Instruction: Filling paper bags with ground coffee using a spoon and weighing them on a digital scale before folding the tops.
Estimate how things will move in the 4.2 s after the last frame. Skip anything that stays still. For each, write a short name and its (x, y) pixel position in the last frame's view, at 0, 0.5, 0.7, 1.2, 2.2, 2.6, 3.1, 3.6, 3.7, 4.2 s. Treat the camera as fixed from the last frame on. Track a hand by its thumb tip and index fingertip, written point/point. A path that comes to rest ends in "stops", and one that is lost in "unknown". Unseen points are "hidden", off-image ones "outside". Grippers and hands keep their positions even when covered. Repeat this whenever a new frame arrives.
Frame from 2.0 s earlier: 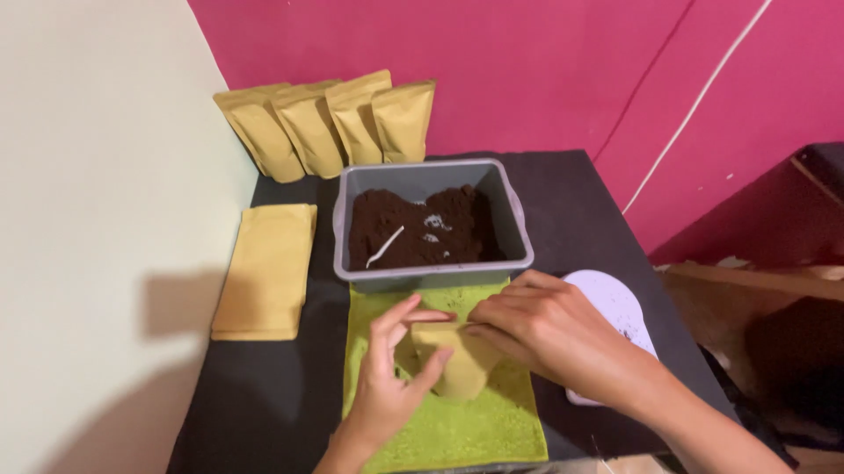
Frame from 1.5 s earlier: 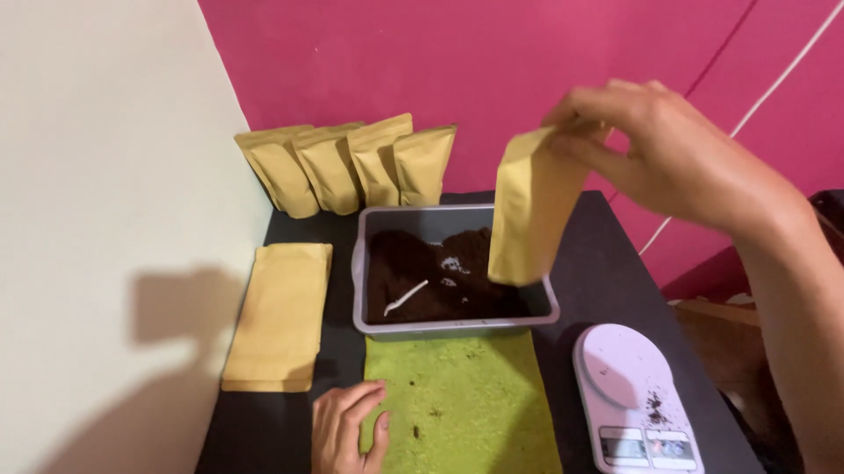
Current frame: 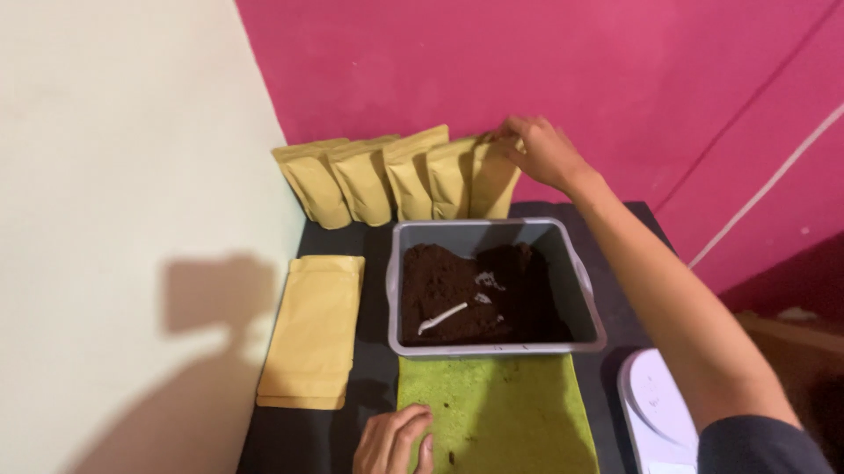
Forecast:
white digital kitchen scale: (662, 419) (662, 419) (662, 419) (685, 434) (468, 290) (478, 289) (476, 296) (488, 287) stops
left hand: (425, 431)/(432, 416) outside/(532, 448) outside/(614, 440) outside/(626, 427) (441, 309)/(441, 268) (486, 309)/(488, 282) (512, 322)/(504, 309) (517, 333)/(506, 314) (514, 336)/(503, 318) (514, 359)/(504, 326)
right hand: (506, 147)/(500, 137) (755, 398)/(755, 348) (791, 464)/(783, 431) (746, 459)/(739, 439) (509, 372)/(523, 305) (508, 375)/(505, 322) (499, 386)/(503, 354) (524, 396)/(505, 329) (525, 394)/(508, 321) (526, 379)/(508, 333)

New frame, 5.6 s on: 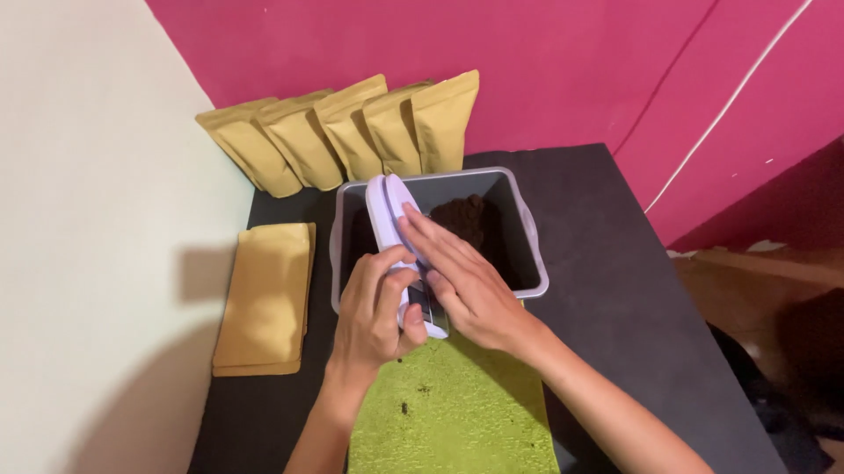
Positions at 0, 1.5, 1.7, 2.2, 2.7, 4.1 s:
white digital kitchen scale: (402, 250) (394, 262) (393, 264) (405, 268) (394, 270) (396, 337)
left hand: (414, 309)/(413, 280) (398, 305)/(387, 272) (400, 312)/(394, 275) (405, 318)/(405, 288) (402, 316)/(399, 290) (312, 438)/(327, 397)
right hand: (440, 263)/(412, 214) (464, 309)/(444, 283) (463, 286)/(439, 262) (444, 228)/(383, 181) (454, 277)/(405, 233) (475, 340)/(455, 298)

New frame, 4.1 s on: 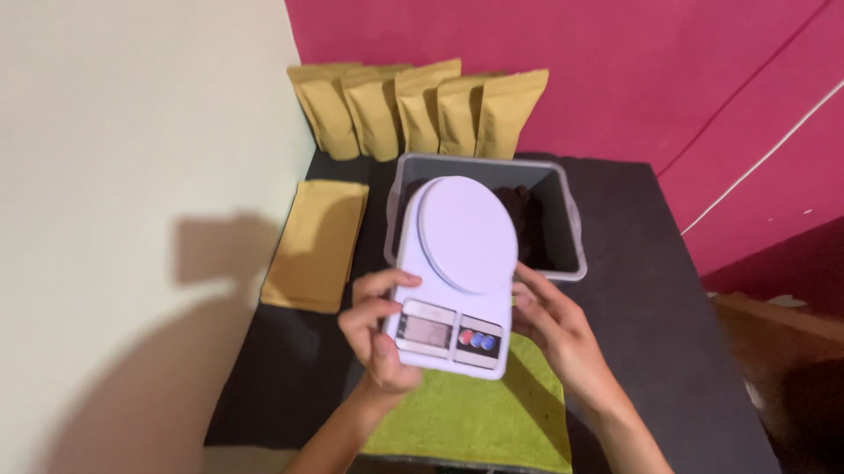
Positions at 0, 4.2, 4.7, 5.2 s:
white digital kitchen scale: (456, 276) (491, 369) stops
left hand: (383, 337)/(395, 310) (595, 403)/(583, 411) unknown
right hand: (522, 295)/(506, 260) (677, 430)/(655, 414) (702, 417)/(669, 386) (699, 416)/(665, 377)

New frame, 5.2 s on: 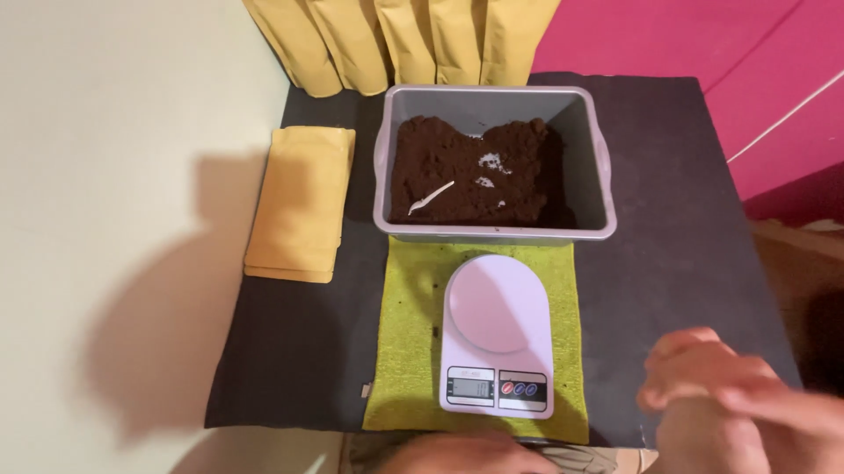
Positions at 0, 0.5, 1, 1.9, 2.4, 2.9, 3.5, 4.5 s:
empty kraft paper pouch: (301, 203) (301, 203) (317, 227) (378, 381) (427, 370) (464, 318) (459, 241) (517, 223)
left hand: outside (294, 269)/(293, 231) (284, 245)/(283, 251) (375, 321)/(365, 331) (475, 351)/(452, 365) (532, 251)/(493, 258) (535, 241)/(503, 246) (547, 233)/(509, 212)
right hand: (757, 436)/(718, 389) (603, 299)/(591, 291) (594, 311)/(580, 302) (504, 373)/(485, 355) (477, 332)/(494, 341) (531, 220)/(525, 253) (532, 215)/(526, 244) (589, 216)/(599, 255)

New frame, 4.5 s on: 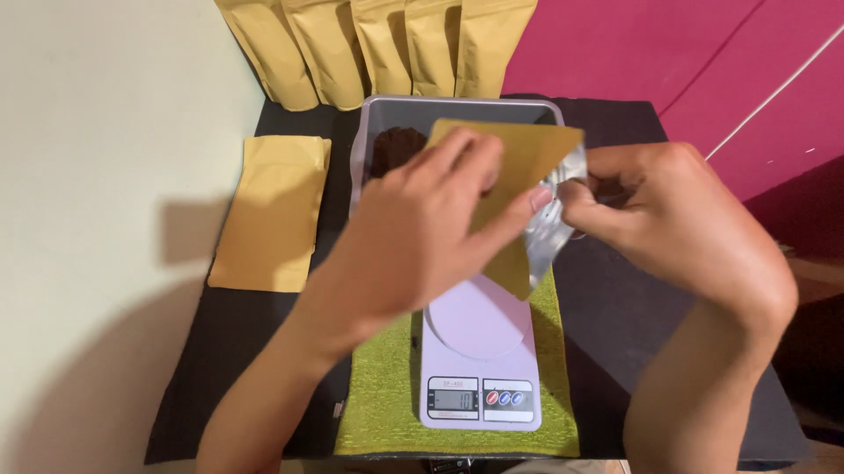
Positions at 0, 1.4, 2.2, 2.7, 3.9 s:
empty kraft paper pouch: (505, 195) (500, 64) (555, 89) (565, 95) (578, 120)
left hand: (537, 199)/(496, 188) (386, 50)/(363, 34) (436, 106)/(423, 117) (446, 110)/(429, 131) (448, 139)/(432, 152)
right hand: (573, 199)/(586, 236) (618, 77)/(605, 86) (693, 53)/(681, 73) (689, 64)/(680, 74) (717, 96)/(710, 125)

